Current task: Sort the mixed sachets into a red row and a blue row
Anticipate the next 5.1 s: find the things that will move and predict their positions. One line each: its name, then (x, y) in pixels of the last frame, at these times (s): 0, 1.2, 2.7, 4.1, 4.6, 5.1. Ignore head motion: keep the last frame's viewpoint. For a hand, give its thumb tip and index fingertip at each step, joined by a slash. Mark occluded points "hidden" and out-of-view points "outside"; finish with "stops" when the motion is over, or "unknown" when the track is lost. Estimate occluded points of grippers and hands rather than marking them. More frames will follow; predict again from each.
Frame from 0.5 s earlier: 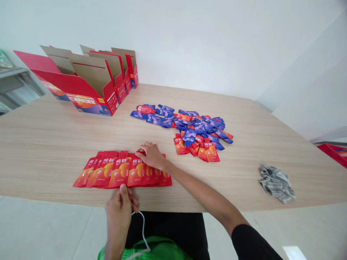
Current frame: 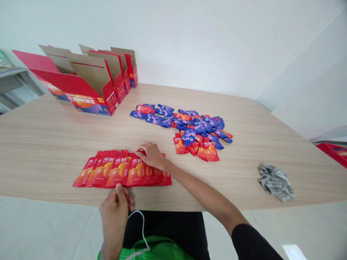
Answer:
red sachet: (211, 152) (213, 153) (159, 176) (127, 172) stops
left hand: (122, 182)/(128, 196) (171, 194)/(168, 213) (161, 192)/(153, 183) (131, 184)/(118, 176) (132, 184)/(120, 176) (130, 185)/(116, 176)
right hand: (135, 153)/(137, 153) (207, 149)/(209, 150) (156, 154)/(157, 155) (129, 154)/(128, 153) (129, 153)/(128, 151) (149, 148)/(146, 147)

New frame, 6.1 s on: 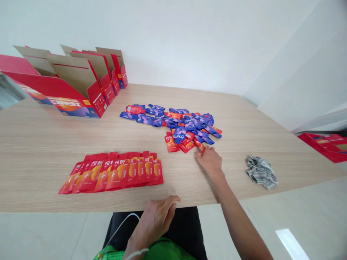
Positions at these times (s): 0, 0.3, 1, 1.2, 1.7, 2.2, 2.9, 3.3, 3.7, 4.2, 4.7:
red sachet: (200, 146) (204, 155) (153, 195) (154, 201) (141, 191) (114, 182) (101, 176) stops
left hand: (173, 205)/(181, 202) (173, 198)/(178, 195) (154, 194)/(159, 198) (156, 197)/(160, 208) (146, 202)/(155, 214) (119, 202)/(131, 203) (106, 188)/(113, 195) (103, 186)/(110, 195) (104, 192)/(115, 206) (177, 203)/(178, 223) (178, 200)/(178, 218)
right hand: (200, 152)/(204, 150) (211, 160)/(207, 159) (168, 191)/(161, 183) (154, 175)/(153, 182) (142, 167)/(143, 172) (118, 154)/(128, 162) (103, 156)/(101, 158) (105, 156)/(106, 157) (124, 147)/(122, 148) (182, 147)/(182, 143) (183, 150)/(188, 145)

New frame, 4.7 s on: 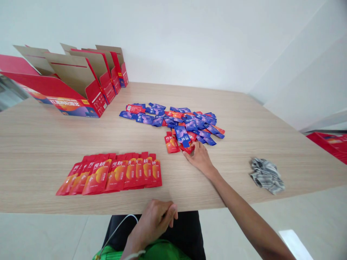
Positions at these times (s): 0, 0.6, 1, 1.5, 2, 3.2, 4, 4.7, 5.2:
red sachet: (188, 147) (184, 174) (167, 172) (169, 173) (169, 172) (163, 171) stops
red sachet: (171, 144) (171, 144) (171, 144) (171, 144) (171, 144) (171, 143) (169, 141) (168, 137) (168, 146)
left hand: (176, 204)/(177, 223) (175, 207)/(176, 226) (170, 208)/(173, 226) (157, 190)/(161, 189) (153, 187)/(157, 182) (164, 200)/(174, 197) (170, 207)/(180, 208) (177, 211)/(182, 213) (160, 183)/(166, 172)
right hand: (184, 151)/(189, 146) (186, 189)/(181, 164) (170, 188)/(162, 163) (170, 191)/(164, 168) (172, 189)/(163, 168) (171, 156)/(166, 134) (168, 151)/(166, 144) (171, 145)/(170, 145) (177, 157)/(174, 159)

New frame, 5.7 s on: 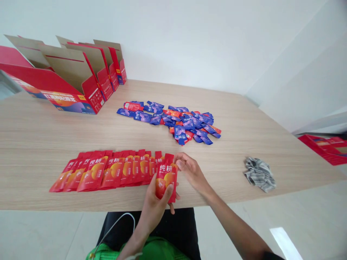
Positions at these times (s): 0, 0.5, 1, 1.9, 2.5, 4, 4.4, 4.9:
red sachet: (166, 179) (167, 180) (160, 168) (153, 166) (156, 167) stops
red sachet: (217, 131) (217, 131) (217, 131) (217, 131) (217, 131) (225, 135) (214, 145) (156, 180)
left hand: (173, 183)/(168, 179) (177, 187)/(168, 179) (169, 184)/(164, 187) (156, 180)/(156, 194) (156, 182)/(157, 194) (159, 186)/(158, 201) (164, 189)/(168, 190) (163, 190)/(163, 194)
right hand: (177, 161)/(173, 164) (168, 161)/(169, 167) (156, 152)/(159, 153) (154, 153)/(154, 152) (158, 150)/(156, 148) (229, 129)/(233, 135) (219, 144)/(223, 151) (160, 170)/(164, 172)

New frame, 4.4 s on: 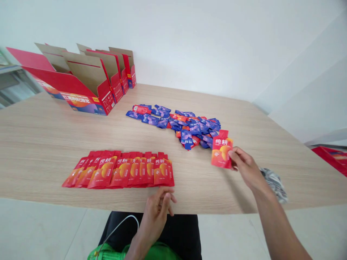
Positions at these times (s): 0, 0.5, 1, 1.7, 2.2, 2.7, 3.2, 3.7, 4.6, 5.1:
red sachet: (222, 151) (163, 183) (160, 184) (153, 169) (151, 169) (152, 169) stops
red sachet: (196, 140) (196, 140) (196, 140) (196, 140) (196, 140) (196, 140) (196, 140) (195, 140) (194, 175) (175, 204)
left hand: (170, 192)/(174, 193) (169, 193)/(168, 198) (168, 194)/(162, 205) (156, 184)/(155, 191) (155, 181)/(152, 190) (154, 182)/(153, 190) (158, 188)/(159, 202) (158, 188)/(158, 203) (170, 200)/(169, 187) (169, 197)/(166, 196)
right hand: (227, 150)/(231, 158) (168, 172)/(171, 175) (156, 158)/(162, 163) (152, 152)/(155, 157) (149, 156)/(151, 154) (151, 156)/(153, 153) (204, 127)/(203, 130) (198, 144)/(195, 141) (193, 165)/(191, 166) (178, 194)/(178, 192)

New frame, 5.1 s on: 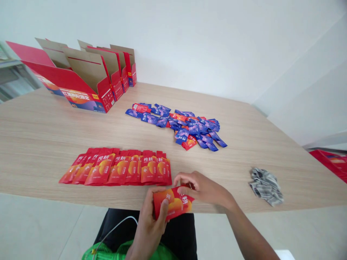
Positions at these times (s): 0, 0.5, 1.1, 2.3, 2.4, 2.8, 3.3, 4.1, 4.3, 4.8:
red sachet: (172, 202) (159, 187) (146, 169) (141, 170) stops
red sachet: (190, 143) (190, 143) (190, 143) (190, 143) (190, 143) (190, 142) (188, 143) (189, 142) (189, 141) (183, 166)
left hand: (166, 196)/(163, 194) (157, 194)/(149, 186) (143, 187)/(138, 178) (146, 194)/(152, 189) (155, 197)/(163, 193) (171, 200)/(179, 201) (171, 201)/(179, 201) (171, 201)/(178, 203) (171, 201)/(178, 203) (167, 187)/(175, 178)
right hand: (175, 193)/(176, 190) (169, 164)/(173, 172) (143, 149)/(145, 151) (159, 148)/(158, 151) (172, 149)/(172, 152) (184, 148)/(187, 147) (186, 147)/(185, 142) (188, 146)/(188, 141) (188, 144)/(187, 143) (191, 179)/(188, 183)

